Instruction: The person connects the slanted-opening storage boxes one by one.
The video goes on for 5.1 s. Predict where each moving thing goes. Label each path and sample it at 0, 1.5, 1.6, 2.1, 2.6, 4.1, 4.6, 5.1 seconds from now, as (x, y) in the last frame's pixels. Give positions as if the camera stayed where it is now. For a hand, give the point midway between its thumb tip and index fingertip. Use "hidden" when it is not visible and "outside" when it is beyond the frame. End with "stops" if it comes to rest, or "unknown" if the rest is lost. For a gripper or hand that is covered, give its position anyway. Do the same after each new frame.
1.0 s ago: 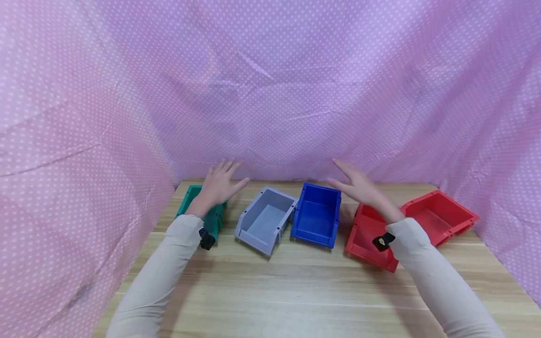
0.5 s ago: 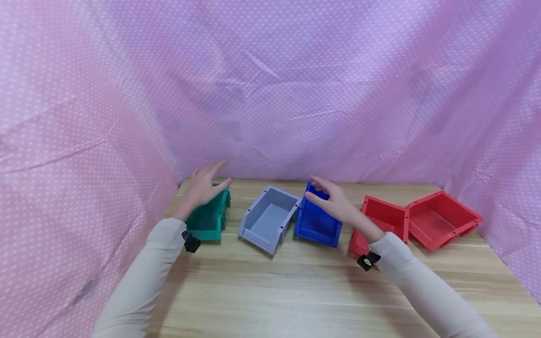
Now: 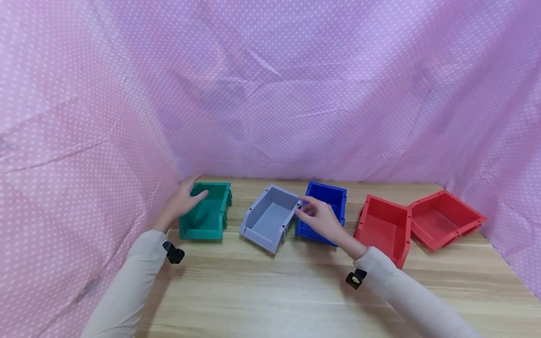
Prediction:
gray plastic storage bin: (270, 219) (264, 209) (265, 207) (270, 210) (274, 196) (262, 205) stops
left hand: (200, 183) (187, 194) (187, 194) (187, 195) (190, 194) (198, 193) stops
right hand: (296, 207) (280, 194) (280, 192) (285, 194) (292, 187) (278, 194) stops

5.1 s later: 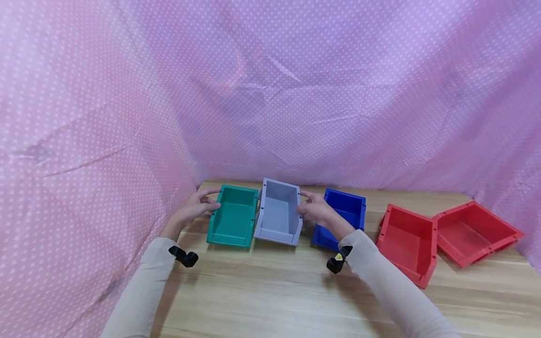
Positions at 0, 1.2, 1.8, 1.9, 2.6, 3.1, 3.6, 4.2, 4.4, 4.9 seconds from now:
right hand: (295, 201) (292, 201) (292, 193) (292, 192) (268, 182) (252, 196) (252, 200) (251, 200) (252, 203) (252, 205)

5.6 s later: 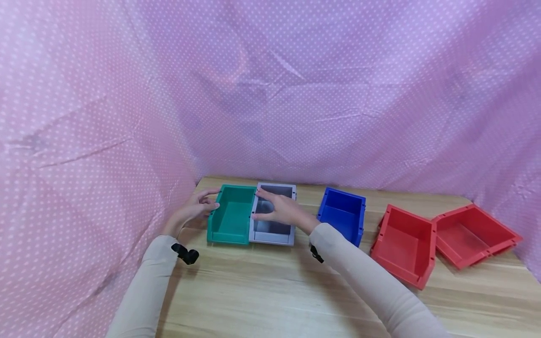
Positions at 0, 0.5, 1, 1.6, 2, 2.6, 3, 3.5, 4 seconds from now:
right hand: (252, 204) (252, 206) (252, 207) (252, 207) (252, 207) (251, 210) (252, 211) (257, 210) (313, 196)

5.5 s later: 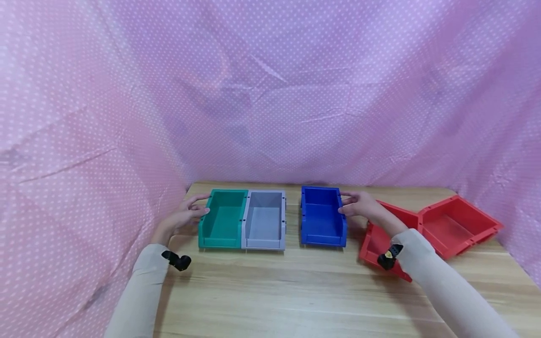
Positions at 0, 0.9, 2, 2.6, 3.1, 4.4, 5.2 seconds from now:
blue plastic storage bin: (323, 217) (318, 217) (312, 208) (311, 211) stops
right hand: (338, 202) (332, 199) (330, 195) (328, 197) stops

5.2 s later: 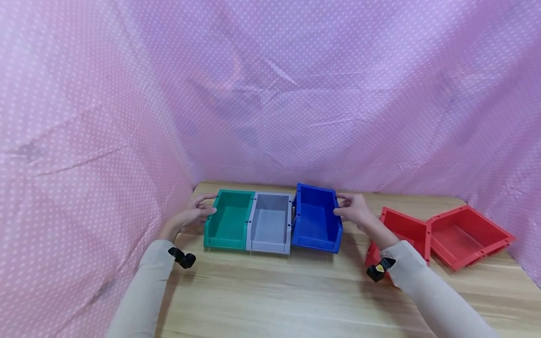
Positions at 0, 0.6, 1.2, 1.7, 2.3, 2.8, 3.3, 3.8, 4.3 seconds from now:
right hand: (334, 204) (334, 201) (333, 201) (331, 199) (331, 199) (331, 195) (304, 196) (294, 204) (293, 207)

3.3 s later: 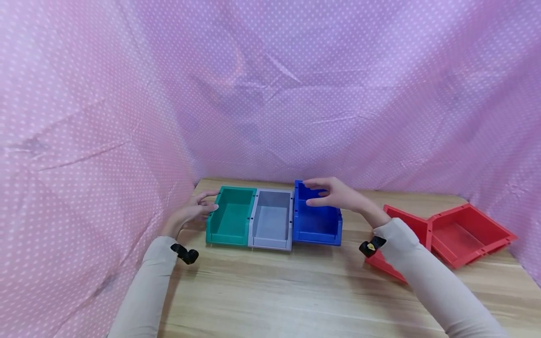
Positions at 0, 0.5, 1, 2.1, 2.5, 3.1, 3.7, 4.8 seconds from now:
blue plastic storage bin: (317, 214) (317, 214) (318, 214) (316, 216) (315, 220) (315, 221) stops
right hand: (306, 194) (295, 202) (294, 205) (293, 208) (292, 212) unknown

